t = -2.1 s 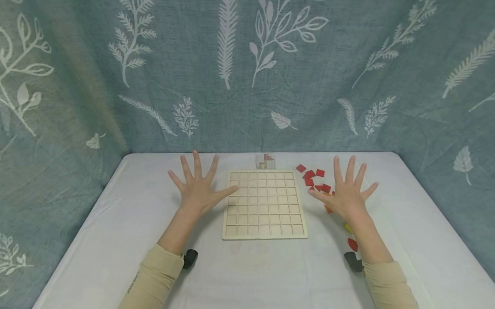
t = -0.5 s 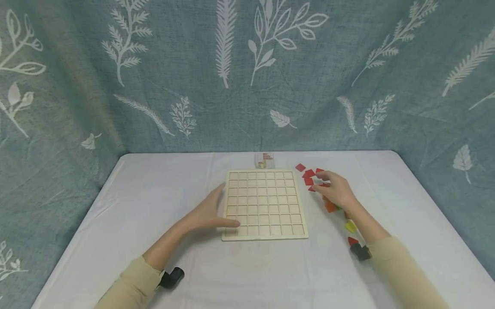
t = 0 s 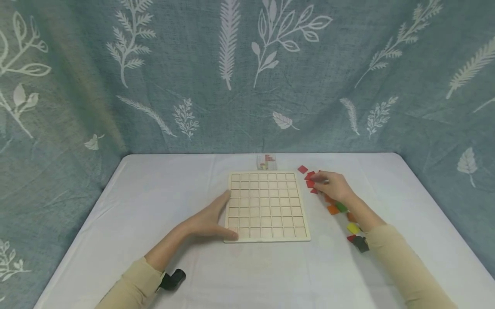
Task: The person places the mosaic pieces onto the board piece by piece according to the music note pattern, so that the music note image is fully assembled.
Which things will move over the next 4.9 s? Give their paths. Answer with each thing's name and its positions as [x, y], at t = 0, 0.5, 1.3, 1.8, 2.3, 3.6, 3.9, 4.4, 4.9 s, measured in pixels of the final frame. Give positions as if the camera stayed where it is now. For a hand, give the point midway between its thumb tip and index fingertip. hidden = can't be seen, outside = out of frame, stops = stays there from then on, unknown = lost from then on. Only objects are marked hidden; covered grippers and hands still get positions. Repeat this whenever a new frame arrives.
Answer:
red square tile: [310, 184] [309, 183] [272, 176] [263, 177] stops
red triangle tile: [308, 178] [308, 178] [308, 178] [308, 178] hidden [305, 175] [292, 174] [272, 176] [271, 177]
right hand: [301, 181] [298, 182] [264, 176] [256, 176] [291, 170] [292, 175] [280, 172] [262, 176] [269, 168]

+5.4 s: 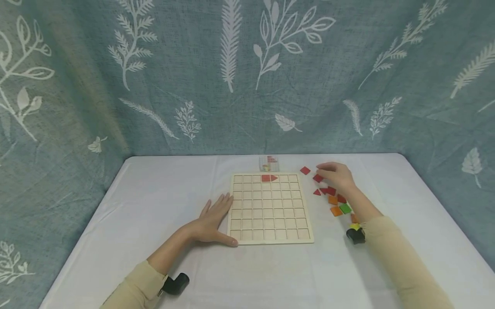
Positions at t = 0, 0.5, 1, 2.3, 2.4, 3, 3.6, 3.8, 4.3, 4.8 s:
red square tile: [318, 179] [318, 177] [316, 176] [266, 185] stops
red square tile: [325, 174] [325, 174] [325, 174] [325, 174] [325, 174] [325, 174] [323, 172] [324, 173] [315, 170] [284, 181]
right hand: [305, 169] [307, 177] [304, 175] [256, 185] [257, 185] [262, 179] [311, 169] [312, 172] [305, 170] [275, 180]

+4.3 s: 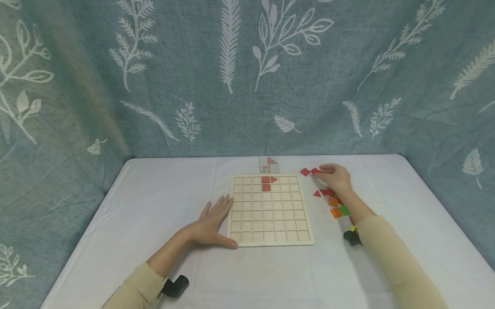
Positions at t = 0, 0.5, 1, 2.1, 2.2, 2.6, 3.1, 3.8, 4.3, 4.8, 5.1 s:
red square tile: [315, 171] [284, 182] [275, 186] stops
red triangle tile: [317, 193] hidden hidden [317, 193] [317, 193] [317, 193] [296, 184] [285, 186] stops
right hand: [305, 171] [275, 181] [265, 185] [306, 189] [306, 191] [305, 191] [285, 185] [275, 186] [281, 175] [298, 169] [297, 171]

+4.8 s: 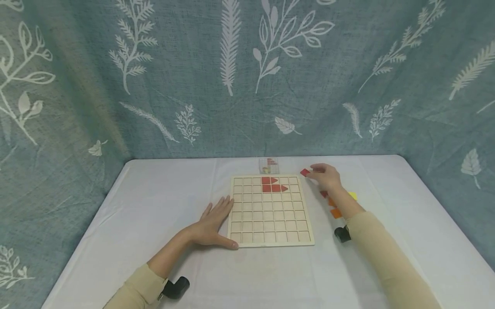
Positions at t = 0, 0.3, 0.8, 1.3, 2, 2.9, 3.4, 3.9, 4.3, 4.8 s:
red square tile: [305, 173] [305, 172] [298, 170] [273, 191] [267, 197] stops
red square tile: [332, 193] [332, 193] [332, 193] [332, 193] [332, 193] [332, 193] [325, 188] [293, 194] [277, 196] [277, 196]
right hand: [298, 170] [297, 172] [289, 171] [263, 192] [262, 195] [321, 191] [315, 188] [283, 194] [268, 196] [284, 189]

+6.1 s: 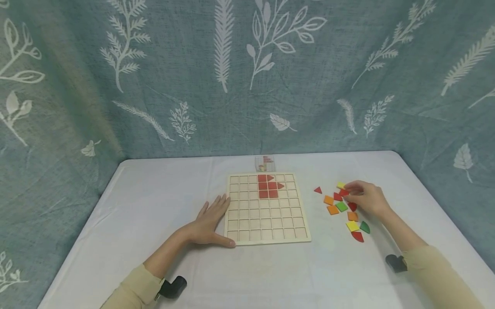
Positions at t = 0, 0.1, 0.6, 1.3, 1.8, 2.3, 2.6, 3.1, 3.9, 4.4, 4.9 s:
red square tile: [344, 192] [343, 192] [313, 188] [282, 193] stops
red triangle tile: [318, 190] [318, 190] hidden hidden hidden [318, 189] [317, 190] [298, 190] [291, 192] stops
right hand: [332, 191] [330, 191] [302, 187] [272, 192] [297, 183] [305, 188] [305, 187] [287, 190] [278, 192] [279, 192] [301, 179]

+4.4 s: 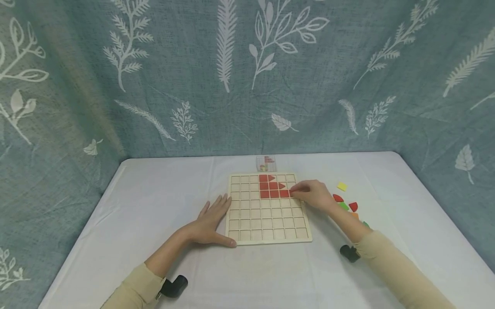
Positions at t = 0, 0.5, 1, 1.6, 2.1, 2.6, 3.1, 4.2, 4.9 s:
orange square tile: [329, 201] [329, 201] [329, 201] [330, 201] [317, 195] [277, 202] [265, 204] stops
right hand: [281, 191] [302, 179] [320, 195] [314, 199] [304, 195] [266, 200] [254, 202] [330, 202] [330, 206]

